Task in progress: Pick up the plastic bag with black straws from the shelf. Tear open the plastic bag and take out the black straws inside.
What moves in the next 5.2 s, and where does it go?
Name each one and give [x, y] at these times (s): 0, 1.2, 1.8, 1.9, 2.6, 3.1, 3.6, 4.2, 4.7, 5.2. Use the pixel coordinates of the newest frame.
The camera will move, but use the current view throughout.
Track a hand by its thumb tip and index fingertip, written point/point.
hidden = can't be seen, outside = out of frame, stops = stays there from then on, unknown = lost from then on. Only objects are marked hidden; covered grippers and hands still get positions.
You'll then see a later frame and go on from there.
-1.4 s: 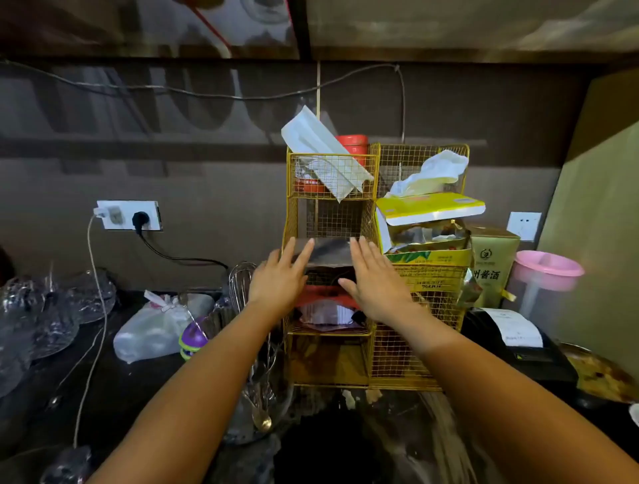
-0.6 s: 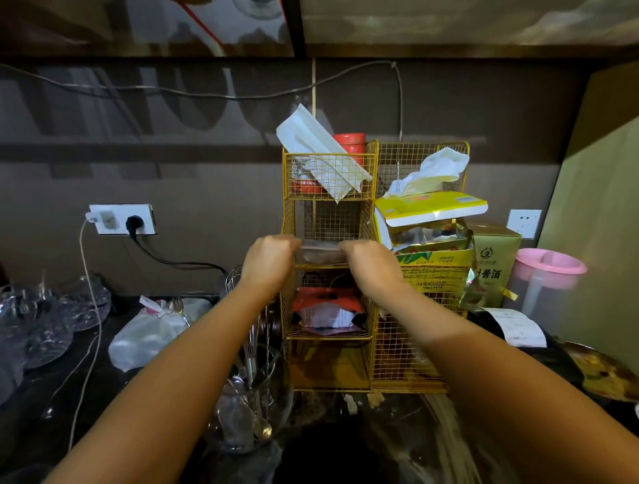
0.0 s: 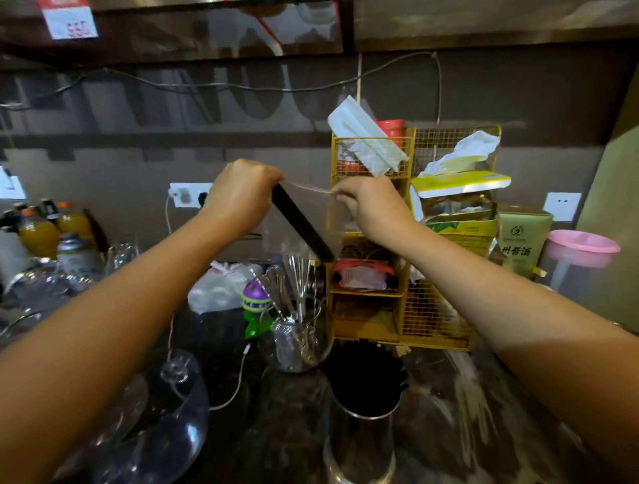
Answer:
clear plastic zip bag: [303, 222] outside outside outside outside outside outside [304, 478] [294, 460] [312, 448]
bunch of black straws: [302, 224] hidden hidden hidden hidden hidden [306, 458] [303, 455] [297, 451] [326, 433]
left hand: [259, 181]/[275, 178] [284, 440]/[295, 413] [296, 460]/outside [307, 458]/outside [309, 453]/outside [305, 441]/[303, 481] [287, 460]/outside [256, 442]/[264, 446] [298, 400]/[312, 403] [345, 406]/[362, 392]
right hand: [338, 190]/[329, 190] outside [287, 483]/outside outside outside [295, 458]/[303, 478] [324, 453]/[336, 471] [351, 455]/[370, 450] [339, 383]/[297, 402] [320, 412]/[305, 357]

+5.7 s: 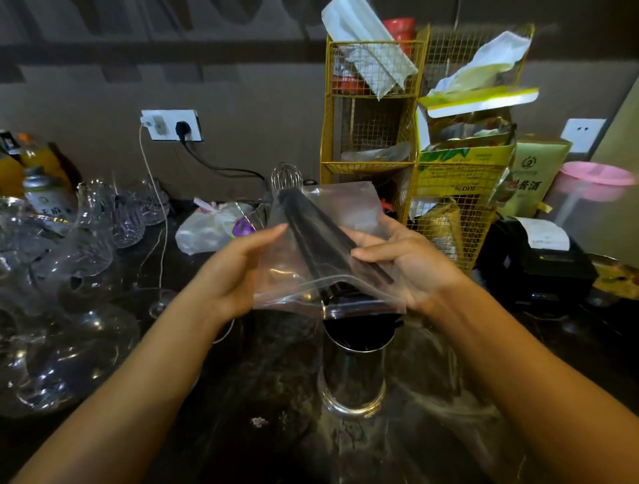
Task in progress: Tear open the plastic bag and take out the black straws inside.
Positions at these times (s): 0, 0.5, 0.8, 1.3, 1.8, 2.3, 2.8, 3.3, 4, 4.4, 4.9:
clear plastic zip bag: [324, 250] [366, 223] [368, 213] [372, 216] [377, 191] [388, 61] [193, 150] [229, 391] [265, 415] [266, 414] [277, 384]
bunch of black straws: [321, 247] [354, 227] [353, 222] [354, 276] [343, 270] [343, 270] [343, 270] [343, 270] [343, 270] [343, 270] [325, 275]
left hand: [292, 232]/[310, 244] [350, 233]/[357, 224] [348, 244]/[356, 221] [351, 242]/[358, 214] [337, 200]/[349, 194] [326, 117]/[339, 105] [205, 153]/[219, 153] [209, 364]/[212, 371] [254, 409]/[251, 372] [260, 400]/[251, 371] [302, 288]/[300, 264]
right hand: [349, 254]/[367, 213] [376, 234]/[363, 219] [375, 244]/[367, 232] [382, 244]/[377, 234] [391, 208]/[384, 202] [395, 123]/[389, 111] [288, 162]/[284, 158] [266, 353]/[274, 337] [268, 427]/[283, 376] [265, 424]/[283, 374] [303, 283]/[306, 228]

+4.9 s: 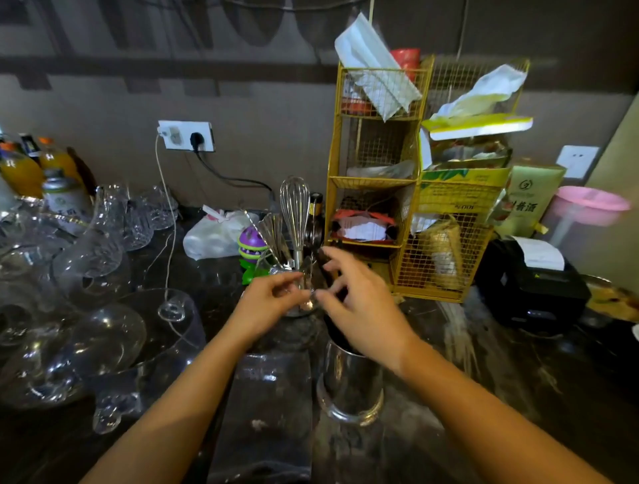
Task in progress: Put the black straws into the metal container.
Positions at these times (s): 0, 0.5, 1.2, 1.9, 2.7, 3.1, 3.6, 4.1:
bunch of black straws: [329, 282] [339, 278] [343, 278] [357, 188] [387, 218] [368, 246] [360, 289] hidden
left hand: [308, 293]/[306, 271] [332, 267]/[331, 252] [345, 249]/[335, 253] [371, 181]/[372, 158] [364, 280]/[377, 266] [386, 177]/[386, 123] [373, 258]/[381, 237] [373, 305]/[378, 273]
right hand: [311, 287]/[315, 236] [343, 266]/[346, 242] [338, 259]/[336, 261] [401, 176]/[395, 199] [389, 191]/[386, 187] [364, 224]/[364, 229] [354, 287]/[368, 284] [364, 303]/[361, 305]

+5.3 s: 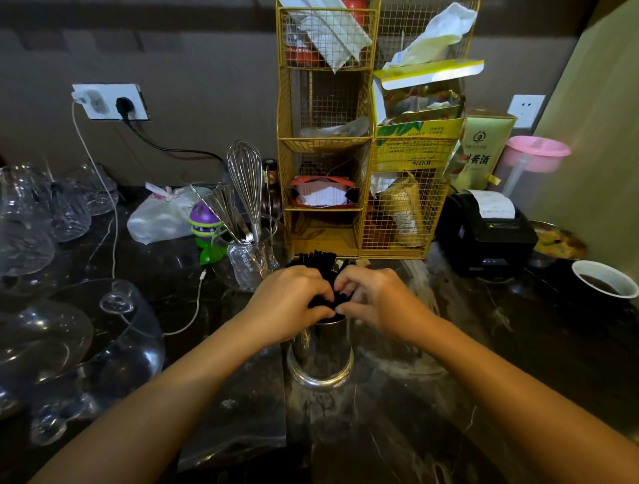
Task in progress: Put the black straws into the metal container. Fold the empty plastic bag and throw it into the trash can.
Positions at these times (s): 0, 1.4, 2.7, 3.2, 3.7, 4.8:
bunch of black straws: hidden [338, 182] [318, 159] [338, 219] [332, 260] hidden
left hand: [336, 309]/[337, 296] [376, 103]/[382, 91] [330, 141]/[343, 135] [355, 222]/[357, 223] [343, 261]/[337, 251] [258, 306]/[245, 247]
right hand: [334, 308]/[330, 291] [345, 129]/[360, 96] [351, 168]/[351, 157] [328, 171]/[309, 128] [332, 244]/[322, 232] [245, 314]/[250, 247]

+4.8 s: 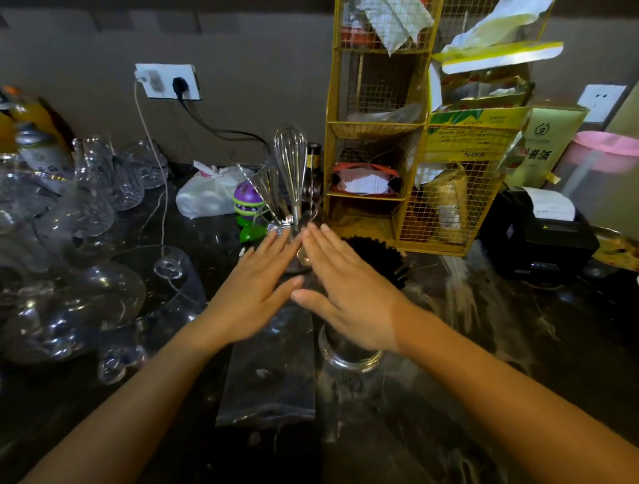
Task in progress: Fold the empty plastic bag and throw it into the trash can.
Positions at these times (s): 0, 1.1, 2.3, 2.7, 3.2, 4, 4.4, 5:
clear plastic zip bag: [272, 364] [268, 353] [266, 365] [265, 360] [263, 362] [266, 376] [278, 381] [473, 463]
left hand: [305, 282]/[294, 226] [236, 368]/[242, 379] [248, 389]/[261, 362] [253, 390]/[265, 355] [247, 363]/[249, 369] [249, 370]/[256, 360] [260, 370]/[264, 368] [439, 445]/[437, 438]
right hand: [292, 289]/[299, 226] [299, 376]/[302, 380] [286, 385]/[286, 365] [287, 386]/[265, 354] [282, 358]/[281, 354] [284, 366]/[289, 362] [297, 374]/[308, 379] [511, 469]/[513, 457]

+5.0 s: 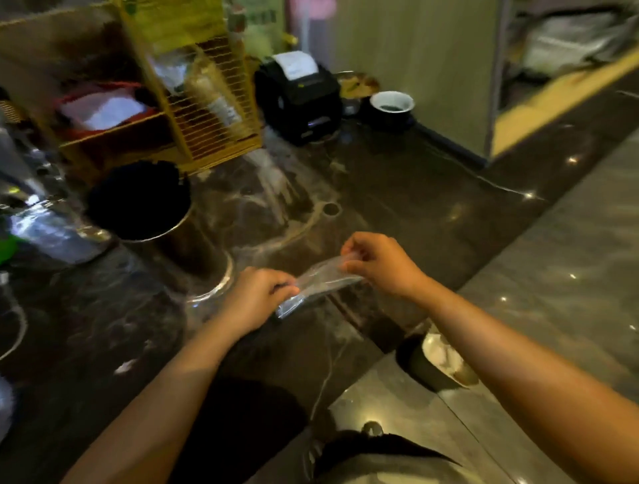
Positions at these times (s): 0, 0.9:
clear plastic zip bag: [319, 281] [552, 315]
left hand: [298, 290]/[297, 286] [534, 316]/[527, 307]
right hand: [341, 267]/[339, 259] [576, 320]/[571, 321]

